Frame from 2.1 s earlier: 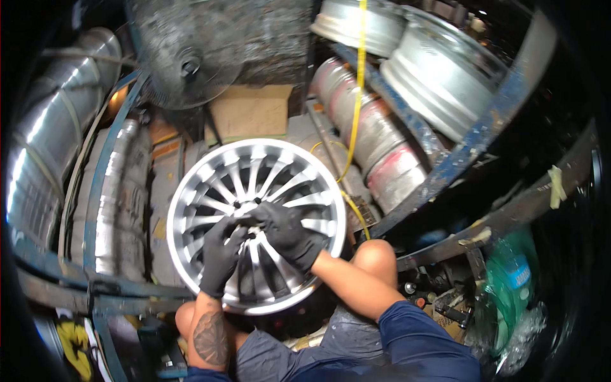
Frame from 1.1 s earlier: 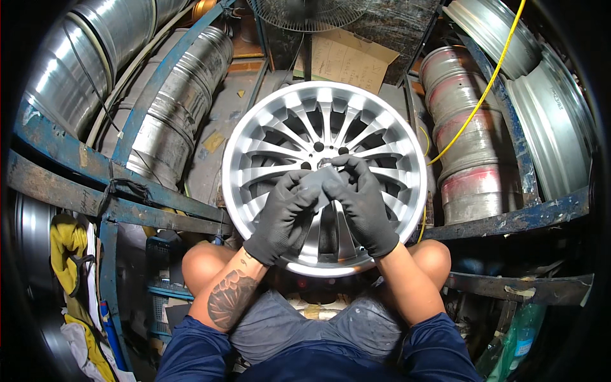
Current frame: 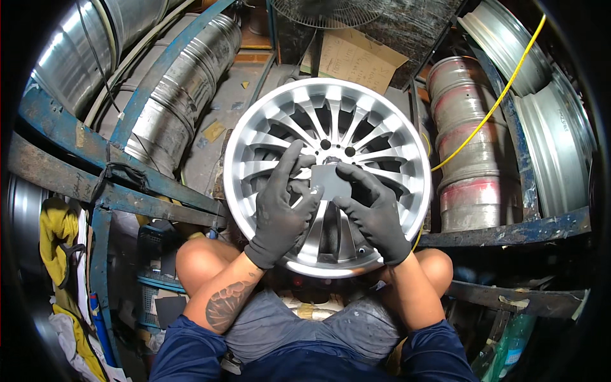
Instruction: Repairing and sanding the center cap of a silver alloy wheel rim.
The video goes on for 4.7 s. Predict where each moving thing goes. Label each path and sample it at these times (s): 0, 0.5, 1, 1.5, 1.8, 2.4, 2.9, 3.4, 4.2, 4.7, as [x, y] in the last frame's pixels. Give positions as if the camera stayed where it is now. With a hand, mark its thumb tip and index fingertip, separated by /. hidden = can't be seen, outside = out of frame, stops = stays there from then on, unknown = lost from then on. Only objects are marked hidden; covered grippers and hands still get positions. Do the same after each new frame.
small grey sandpaper piece with yellow backing: [330, 181] [326, 200] [321, 208] [322, 200] [320, 193] [321, 188] [326, 190] [343, 182] [335, 188] [332, 185]
left hand: [320, 192]/[296, 144] [311, 184]/[317, 180] [313, 188]/[314, 185] [312, 198]/[313, 187] [316, 188]/[314, 180] [323, 194]/[322, 182] [319, 185]/[321, 190] [329, 203]/[328, 185] [327, 212]/[329, 175] [329, 210]/[325, 168]
right hand: [338, 198]/[340, 171] [336, 190]/[332, 178] [331, 189]/[325, 185] [330, 191]/[325, 184] [331, 188]/[328, 184] [334, 189]/[334, 183] [330, 193]/[335, 188] [342, 184]/[340, 185] [329, 194]/[333, 200] [329, 187]/[325, 194]

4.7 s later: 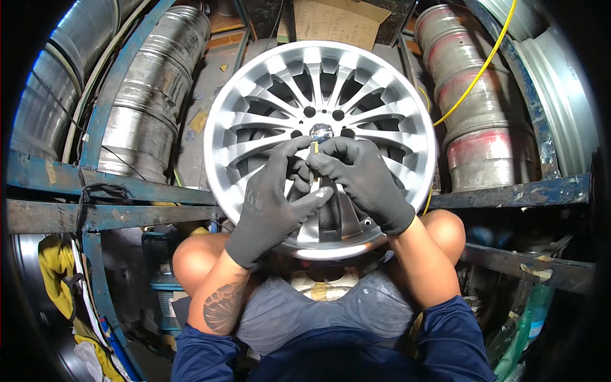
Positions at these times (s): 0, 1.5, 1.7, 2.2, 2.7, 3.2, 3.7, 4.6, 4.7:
small grey sandpaper piece with yellow backing: [315, 158] [266, 183] [269, 192] [248, 203] [248, 199] [248, 200] [249, 201] [255, 199] [249, 201]
left hand: [316, 186]/[304, 138] [255, 160]/[260, 182] [263, 171]/[265, 193] [226, 143]/[223, 140] [232, 149]/[231, 146] [232, 148]/[232, 148] [235, 154]/[236, 143] stops
right hand: [310, 160]/[310, 168] [284, 212]/[261, 194] [286, 220]/[265, 206] [261, 203]/[263, 196] [254, 206]/[258, 198] [255, 210]/[258, 202] stops

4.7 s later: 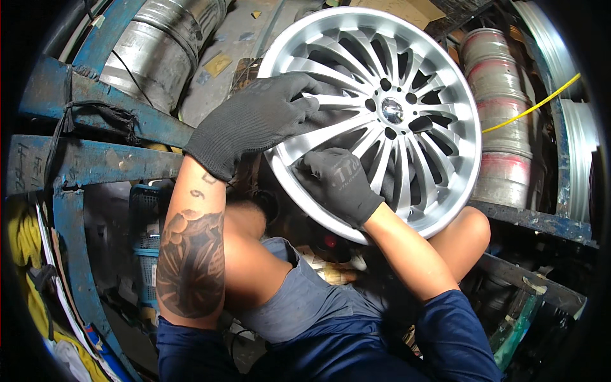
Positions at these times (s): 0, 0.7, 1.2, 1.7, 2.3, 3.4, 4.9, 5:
small grey sandpaper piece with yellow backing: [299, 164] [299, 164] [295, 163] [306, 161] [301, 164] [297, 165] [329, 149] [336, 144]
left hand: [314, 109]/[316, 92] [320, 116]/[322, 93] [316, 117]/[319, 94] [304, 110]/[310, 102] [327, 113]/[322, 96] [327, 109]/[319, 94] [298, 142]/[304, 130] [301, 146]/[305, 132]
right hand: [304, 178]/[311, 168] [302, 177]/[309, 171] [301, 176]/[307, 168] [312, 171]/[318, 164] [305, 177]/[314, 169] [303, 177]/[312, 170] [341, 153]/[343, 149] [343, 149]/[347, 144]

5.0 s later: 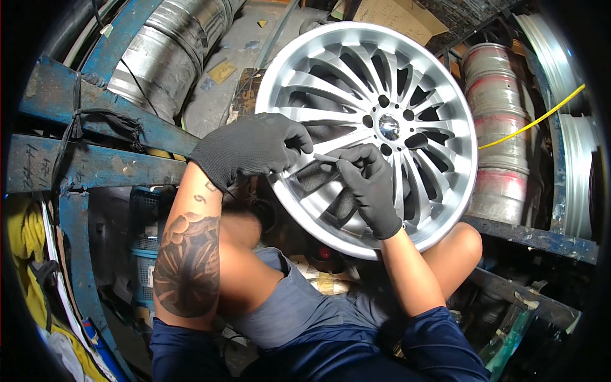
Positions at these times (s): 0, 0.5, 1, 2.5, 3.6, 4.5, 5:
small grey sandpaper piece with yellow backing: [327, 159] [329, 148] [318, 160] [285, 180] [285, 178] [286, 180] [289, 175]
left hand: [291, 161]/[297, 146] [317, 149]/[306, 145] [317, 131]/[306, 128] [309, 107]/[302, 101] [313, 109]/[305, 102] [315, 112]/[307, 106] [320, 109]/[313, 101]
right hand: [334, 164]/[337, 159] [344, 151]/[347, 145] [332, 165]/[332, 153] [300, 195]/[291, 181] [299, 192]/[296, 181] [300, 195]/[297, 184] [299, 187]/[299, 181]

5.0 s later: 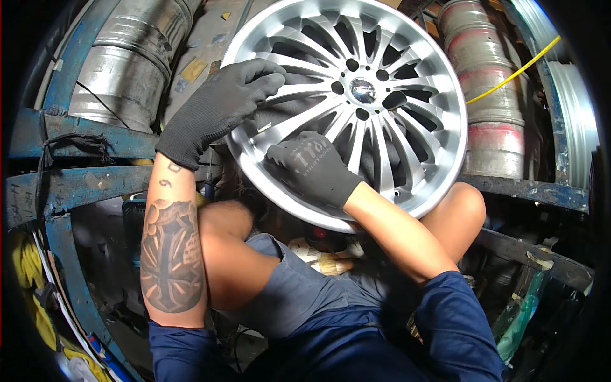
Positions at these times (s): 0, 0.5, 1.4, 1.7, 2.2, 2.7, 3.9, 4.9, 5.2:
small grey sandpaper piece with yellow backing: [267, 157] [351, 69] [382, 119] [376, 108] [385, 86] [387, 87] [390, 91] [394, 88] [399, 96]
left hand: [282, 83]/[278, 77] [351, 85]/[341, 75] [384, 70]/[420, 99] [367, 107]/[360, 97] [374, 79]/[359, 64] [367, 108]/[370, 40] [373, 78]/[379, 57] [384, 81]/[386, 69] [380, 88]/[385, 77]
right hand: [280, 168]/[279, 161] [369, 83]/[368, 77] [398, 132]/[395, 112] [410, 125]/[401, 111] [404, 118]/[399, 90] [402, 90]/[393, 79] [409, 75]/[399, 64] [408, 76]/[395, 71] [411, 65]/[392, 72]

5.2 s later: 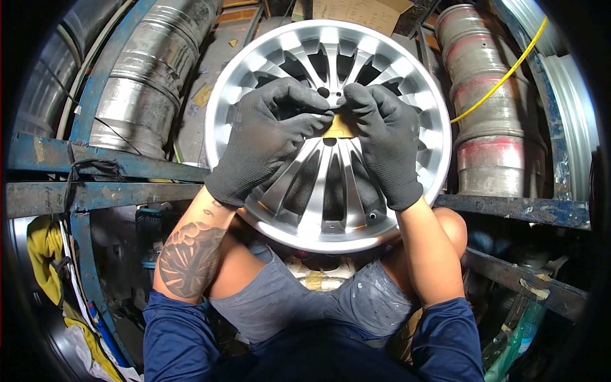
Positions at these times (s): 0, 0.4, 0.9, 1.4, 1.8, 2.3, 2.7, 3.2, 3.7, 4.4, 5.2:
small grey sandpaper piece with yellow backing: [341, 122] [321, 112] [321, 110] [322, 109] [317, 108] [313, 117] [287, 131] [299, 122] [254, 180] stops
left hand: [319, 118]/[323, 106] [317, 113]/[312, 103] [311, 110]/[308, 99] [316, 101]/[306, 100] [315, 105]/[307, 99] [301, 112]/[297, 102] [277, 129]/[279, 121] [283, 127]/[291, 111] [230, 93]/[232, 92] [242, 96]/[243, 92] [253, 96]/[250, 88]
right hand: [347, 90]/[338, 98] [338, 106]/[332, 107] [328, 107]/[319, 108] [330, 104]/[318, 114] [333, 105]/[319, 112] [325, 117]/[317, 115] [302, 141]/[294, 130] [311, 146]/[307, 126] [263, 192]/[261, 183] [263, 194]/[263, 185] [257, 192]/[261, 187]

